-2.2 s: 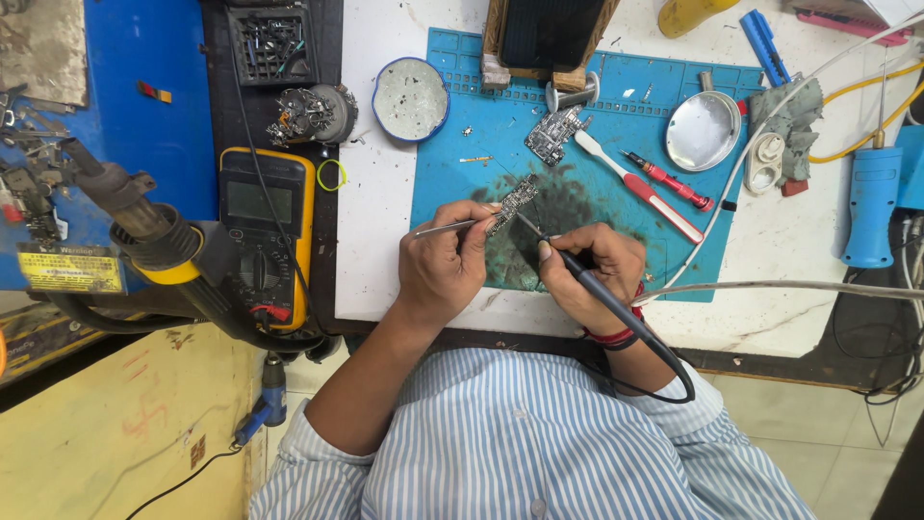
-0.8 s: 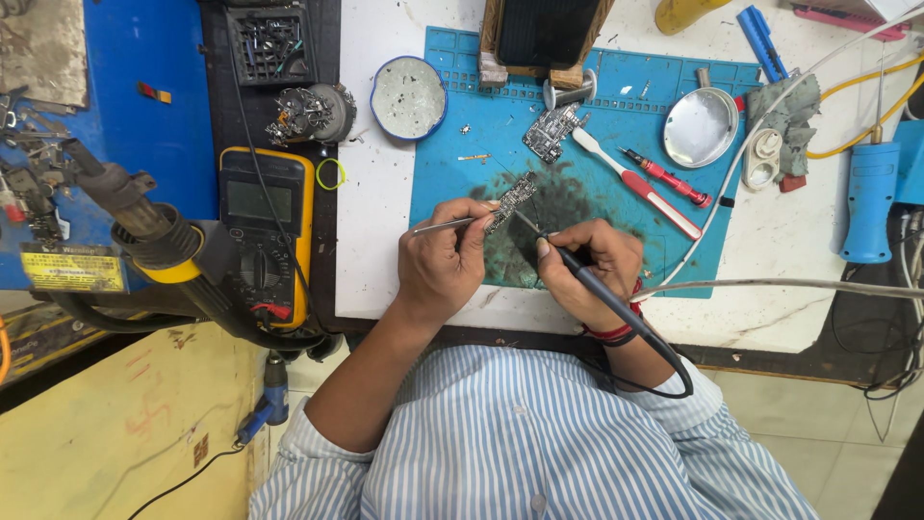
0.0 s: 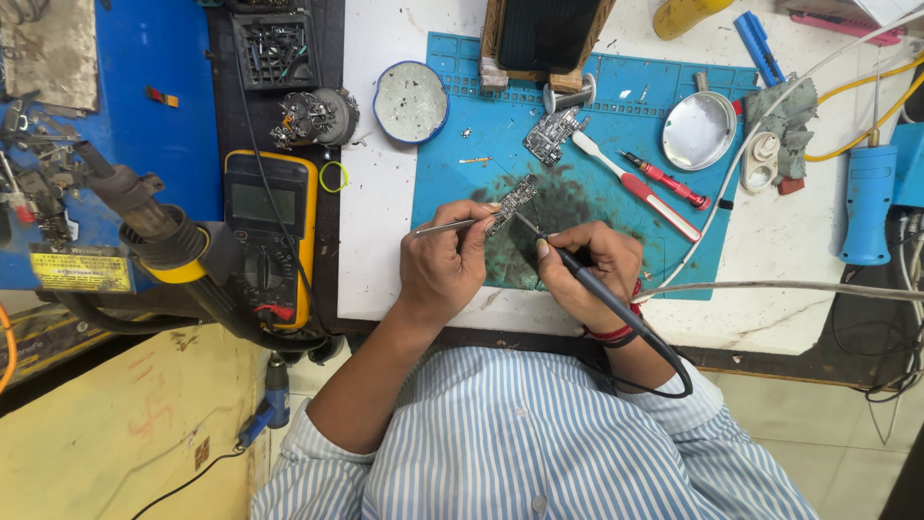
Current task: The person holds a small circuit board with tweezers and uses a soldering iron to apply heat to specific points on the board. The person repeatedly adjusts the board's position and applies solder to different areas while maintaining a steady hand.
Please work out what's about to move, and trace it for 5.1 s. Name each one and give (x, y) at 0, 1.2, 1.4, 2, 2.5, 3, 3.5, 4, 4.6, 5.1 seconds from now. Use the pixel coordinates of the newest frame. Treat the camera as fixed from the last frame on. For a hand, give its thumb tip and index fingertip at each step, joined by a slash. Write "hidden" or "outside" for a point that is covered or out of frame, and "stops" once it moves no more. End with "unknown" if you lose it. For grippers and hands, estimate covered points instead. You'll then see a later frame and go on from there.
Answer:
metal tweezers: (450, 225) (450, 226) (450, 226) (438, 209) (391, 160) (359, 119) (367, 123) (355, 134) (448, 197) (453, 201)
black soldering iron: (592, 285) (592, 285) (592, 285) (565, 275) (557, 263) (552, 261) (551, 262) (585, 254) (610, 255) (607, 258)
left hand: (490, 216)/(479, 210) (489, 218)/(479, 211) (489, 218)/(479, 211) (475, 202)/(463, 198) (418, 149)/(415, 144) (391, 91)/(385, 87) (398, 94)/(390, 90) (389, 114)/(382, 110) (484, 196)/(479, 193) (488, 199)/(483, 194)
right hand: (547, 243)/(558, 242) (546, 243)/(558, 243) (546, 244)/(557, 243) (525, 236)/(535, 209) (516, 232)/(527, 203) (511, 234)/(524, 205) (509, 237)/(521, 207) (558, 215)/(577, 186) (559, 215)/(562, 217) (552, 221)/(557, 221)

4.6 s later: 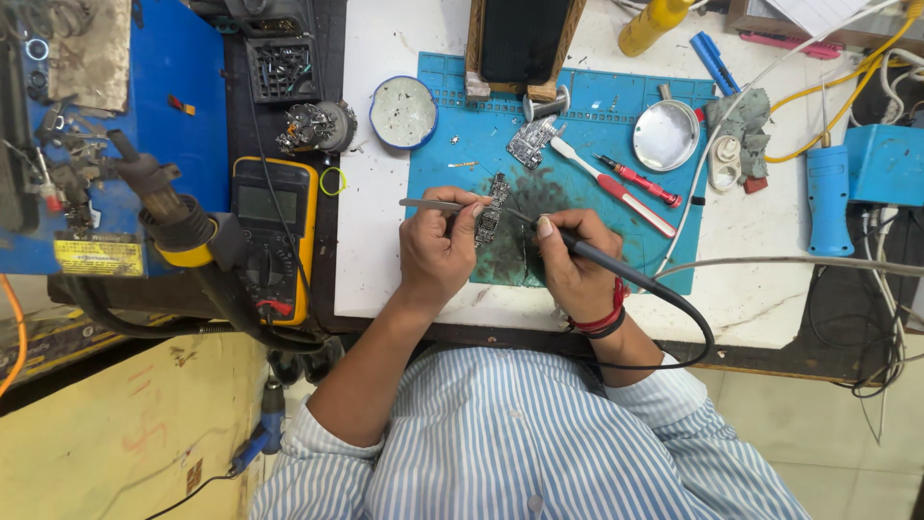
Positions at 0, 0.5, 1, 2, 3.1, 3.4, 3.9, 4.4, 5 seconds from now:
black soldering iron: (595, 257) (593, 260) (594, 260) (594, 260) (565, 268) (574, 289) stops
right hand: (545, 220)/(548, 223) (539, 226)/(544, 227) (540, 227)/(545, 229) (541, 225)/(546, 227) (535, 234)/(547, 217) (527, 252)/(539, 251) stops

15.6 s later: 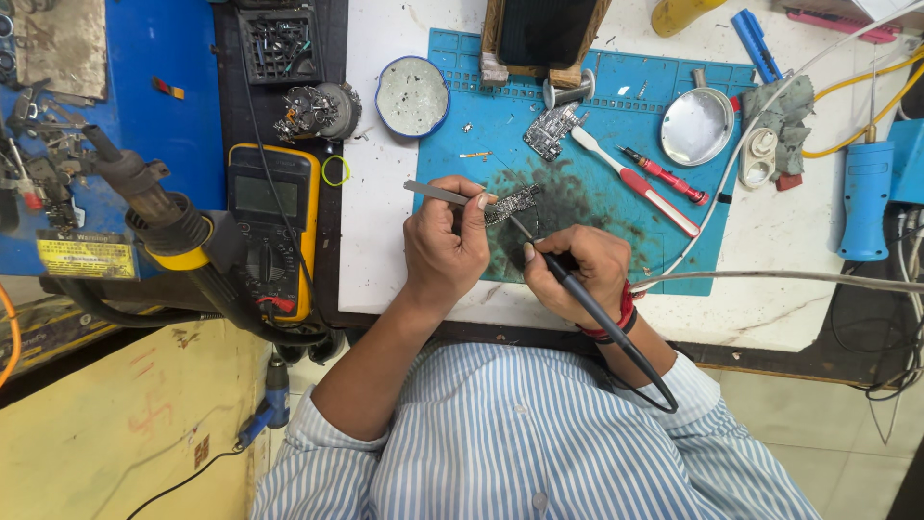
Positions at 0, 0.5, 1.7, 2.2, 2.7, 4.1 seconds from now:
black soldering iron: (577, 289) (577, 289) (581, 278) (603, 273) stops
right hand: (530, 247)/(545, 249) (530, 249)/(545, 250) (542, 234)/(561, 230) (552, 235)/(555, 236) stops

